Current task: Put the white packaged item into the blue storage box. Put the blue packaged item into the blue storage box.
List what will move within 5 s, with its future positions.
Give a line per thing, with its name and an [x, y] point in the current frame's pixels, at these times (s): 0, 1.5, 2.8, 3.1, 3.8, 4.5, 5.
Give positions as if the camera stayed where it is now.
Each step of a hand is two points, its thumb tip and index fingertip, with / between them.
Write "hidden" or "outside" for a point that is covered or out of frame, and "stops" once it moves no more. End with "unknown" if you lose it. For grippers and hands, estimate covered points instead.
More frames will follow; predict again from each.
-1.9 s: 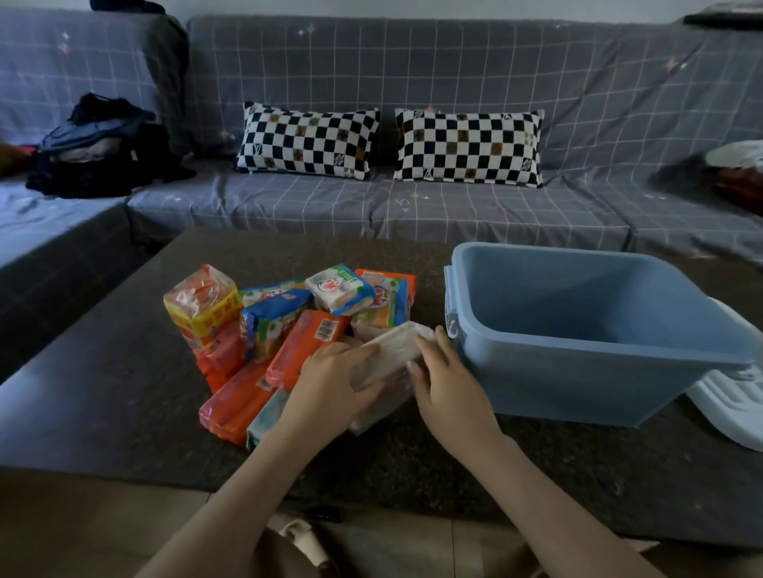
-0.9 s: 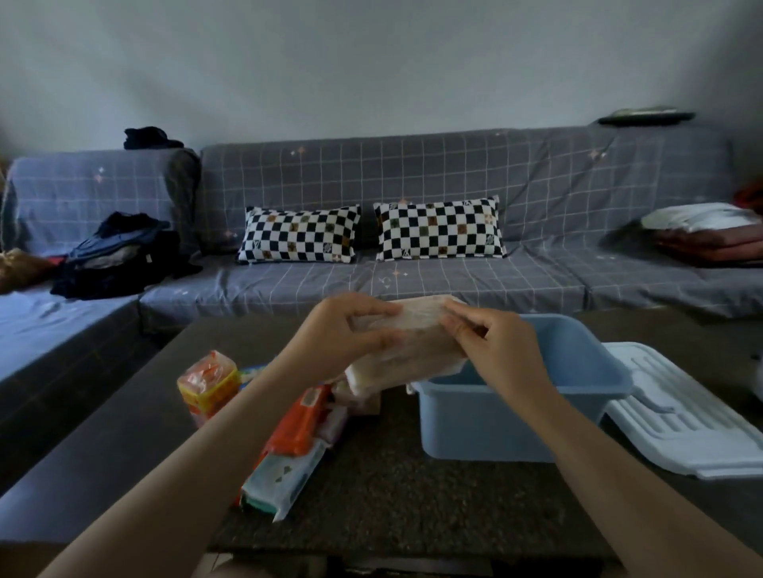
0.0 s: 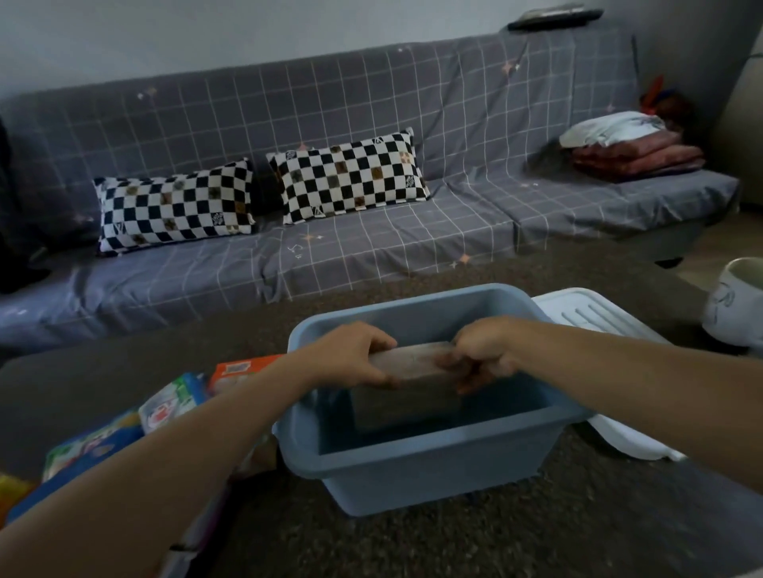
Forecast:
white plastic-wrapped soap pack: [405, 384] [373, 400] [389, 403] stops
blue, white and green soap pack: [173, 403] [173, 403] [175, 411] [187, 403] [142, 476] [141, 498] [127, 510]
orange-red soap bar with barcode: [89, 570] [89, 570] [89, 570] [89, 570] [89, 570] [89, 570] outside
left hand: [396, 381]/[398, 364] [305, 344]/[296, 304] [124, 439]/[151, 440] [151, 414]/[170, 411] [53, 526]/[55, 484] [62, 566]/[92, 564] [36, 566]/[51, 546]
right hand: [435, 366]/[439, 364] [395, 383]/[418, 386] [181, 405]/[192, 387] [178, 401]/[197, 391] [127, 503]/[151, 501] [109, 462]/[158, 437] [118, 478]/[161, 466]

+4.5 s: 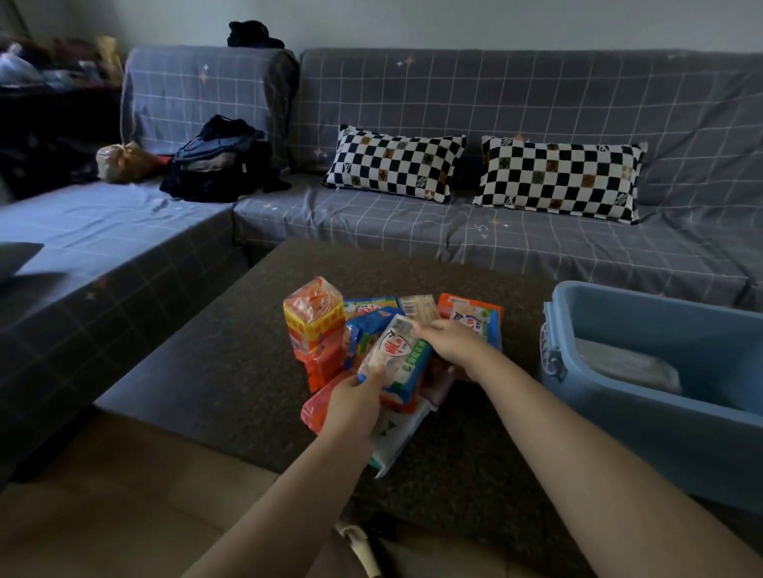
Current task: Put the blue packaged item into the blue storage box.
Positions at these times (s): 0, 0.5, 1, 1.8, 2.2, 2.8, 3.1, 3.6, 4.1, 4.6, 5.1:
blue, white and green soap pack: [397, 356] [395, 359] [455, 304] [754, 323] [738, 345] [714, 363] [706, 371] [721, 391] [711, 393] [705, 398] [715, 397]
orange-red soap bar with barcode: [403, 402] [405, 393] [456, 352] [743, 362] [752, 390] [720, 406] [717, 415] [710, 427] [705, 429] [697, 432] hidden
left hand: [383, 366]/[382, 377] [380, 357]/[377, 352] [418, 281]/[403, 285] [716, 294]/[686, 309] [703, 353]/[675, 358] [697, 360]/[654, 359] [683, 352]/[640, 354] [691, 375]/[648, 369] [687, 381]/[638, 363] [688, 382]/[637, 367] [687, 354]/[659, 372]
right hand: [411, 320]/[423, 321] [420, 331]/[427, 341] [496, 294]/[492, 321] outside outside outside [742, 365]/[746, 370] [748, 391]/[728, 373] [736, 402]/[707, 373] [727, 409]/[715, 388] [720, 379]/[694, 367]

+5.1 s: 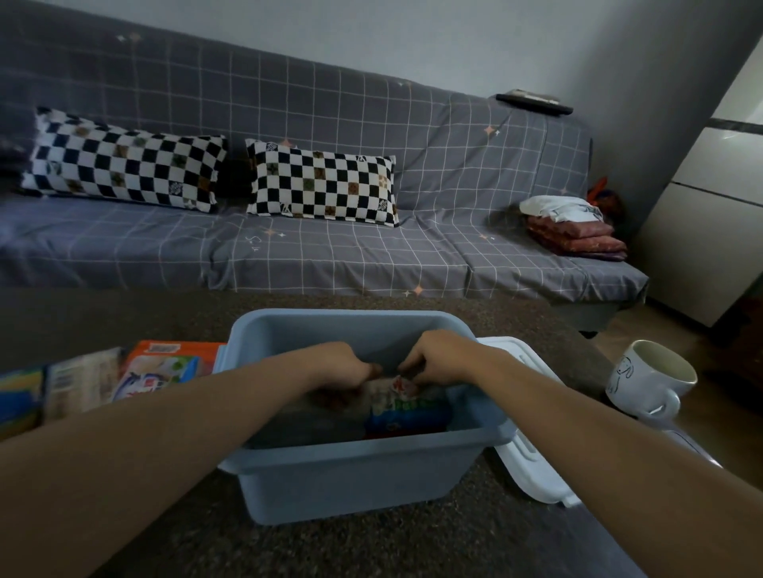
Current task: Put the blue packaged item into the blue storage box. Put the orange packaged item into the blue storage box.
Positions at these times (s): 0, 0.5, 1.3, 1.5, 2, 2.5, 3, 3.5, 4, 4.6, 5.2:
orange soap pack with blue stripe: [157, 375] [157, 375] [160, 393] [172, 390] [141, 366] [156, 320] [329, 359] [324, 406] [312, 426] [318, 426] [322, 419]
left hand: [380, 365]/[360, 390] [253, 349]/[262, 367] [60, 422]/[82, 405] [100, 408]/[120, 420] [36, 393]/[57, 388] outside/[4, 330] [279, 320]/[287, 331] [317, 379]/[303, 384] [305, 416]/[300, 403] [319, 405]/[311, 403] [328, 397]/[320, 392]
right hand: [409, 383]/[396, 372] [302, 353]/[298, 343] [123, 435]/[157, 398] [142, 424]/[176, 392] [101, 405]/[140, 369] [99, 345]/[208, 298] [342, 332]/[335, 343] [341, 392]/[342, 409] [327, 413]/[346, 427] [339, 396]/[345, 393] [350, 397]/[342, 395]

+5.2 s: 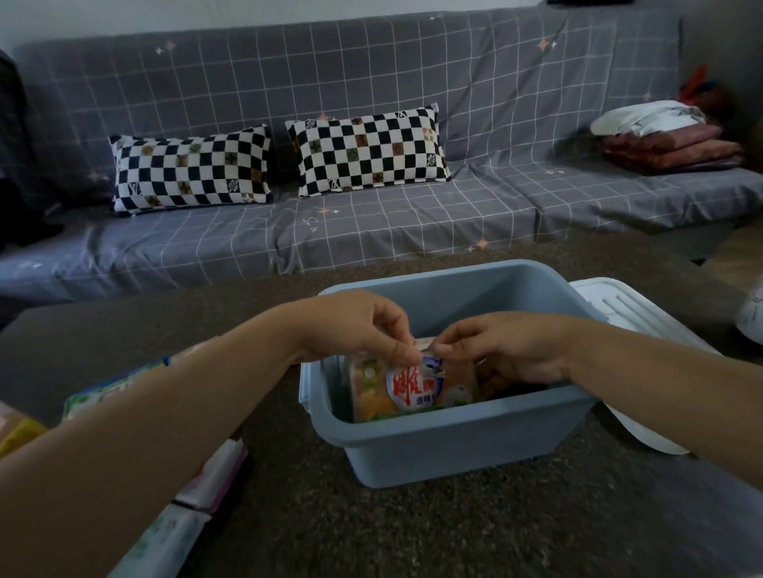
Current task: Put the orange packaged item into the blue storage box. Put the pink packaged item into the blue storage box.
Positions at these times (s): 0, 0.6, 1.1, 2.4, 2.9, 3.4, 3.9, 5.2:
orange soap pack with blue stripe: [411, 384] [409, 398] [401, 407] hidden hidden hidden hidden hidden
pink rose soap pack: [215, 473] [215, 473] [215, 473] [215, 473] [188, 460] [246, 483] [197, 517] [275, 357]
white and green soap pack: [161, 542] [161, 542] [161, 542] [161, 542] [169, 537] [209, 549] outside [291, 416]
left hand: [418, 362]/[410, 358] [411, 382]/[407, 383] [419, 358]/[407, 373] [128, 538]/[142, 512] [139, 560]/[128, 510] [168, 563]/[178, 511] [66, 556]/[106, 509] [151, 406]/[190, 405]
right hand: [442, 360]/[431, 359] [446, 392]/[438, 377] [445, 398]/[438, 381] [176, 483]/[176, 458] [183, 485]/[215, 458] [243, 508]/[263, 485] [213, 483]/[193, 487] [275, 370]/[275, 408]

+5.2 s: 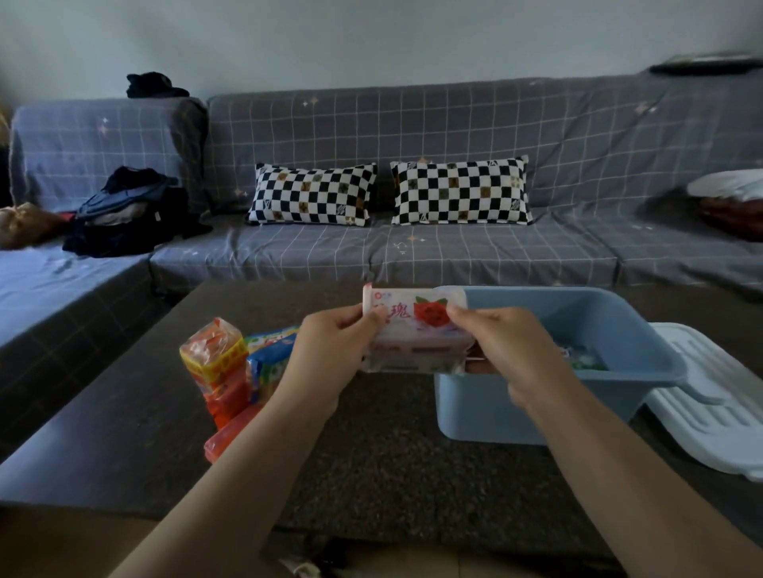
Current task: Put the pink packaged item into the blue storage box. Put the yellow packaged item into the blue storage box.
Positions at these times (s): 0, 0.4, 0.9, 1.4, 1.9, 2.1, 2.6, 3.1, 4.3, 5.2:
pink rose soap pack: [415, 316] [531, 288] [562, 311] [554, 324] [556, 324] [561, 325] [567, 324] stops
yellow and orange Tide pack: [215, 353] [215, 353] [215, 353] [215, 353] [215, 353] [215, 353] [215, 353] [228, 347] [319, 294] [559, 324]
white and green soap pack: [415, 360] [528, 327] [565, 341] [560, 356] stops
left hand: [379, 311]/[392, 317] [503, 282]/[511, 295] [545, 310]/[541, 318] [557, 314]/[531, 328] [551, 307]/[526, 325] [534, 289]/[519, 308] [362, 309]/[371, 295] [217, 342]/[189, 328] [301, 298]/[269, 247] [599, 315]/[590, 265]
right hand: [438, 307]/[430, 333] [557, 279]/[553, 298] [590, 296]/[592, 312] [577, 315]/[586, 320] [581, 314]/[583, 313] [587, 302]/[585, 290] [393, 305]/[380, 294] [255, 343]/[251, 336] [321, 255]/[329, 271] [595, 284]/[586, 279]

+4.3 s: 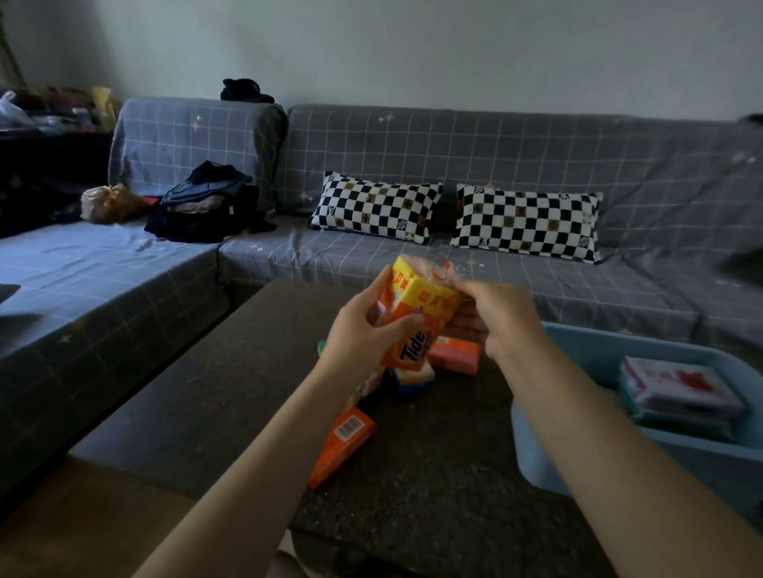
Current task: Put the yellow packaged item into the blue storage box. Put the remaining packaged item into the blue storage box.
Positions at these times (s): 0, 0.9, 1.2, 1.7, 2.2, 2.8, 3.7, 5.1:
yellow and orange Tide pack: [416, 312] [704, 388] [707, 397] [683, 421] [682, 443] [672, 456] hidden hidden
blue and yellow soap pack: [354, 374] [354, 374] [354, 374] [354, 374] [354, 374] [354, 374] [354, 374] [395, 362]
left hand: [423, 319]/[389, 261] [762, 389]/[742, 329] [689, 364]/[674, 373] [665, 409]/[651, 410] [663, 429]/[650, 430] [664, 427]/[640, 432] [571, 359]/[585, 365] [384, 337]/[361, 322]
right hand: [440, 276]/[443, 293] [757, 352]/[738, 344] outside/[760, 363] [738, 403]/[740, 403] [710, 428]/[735, 427] [680, 428]/[710, 430] [616, 363]/[603, 368] [415, 355]/[425, 346]

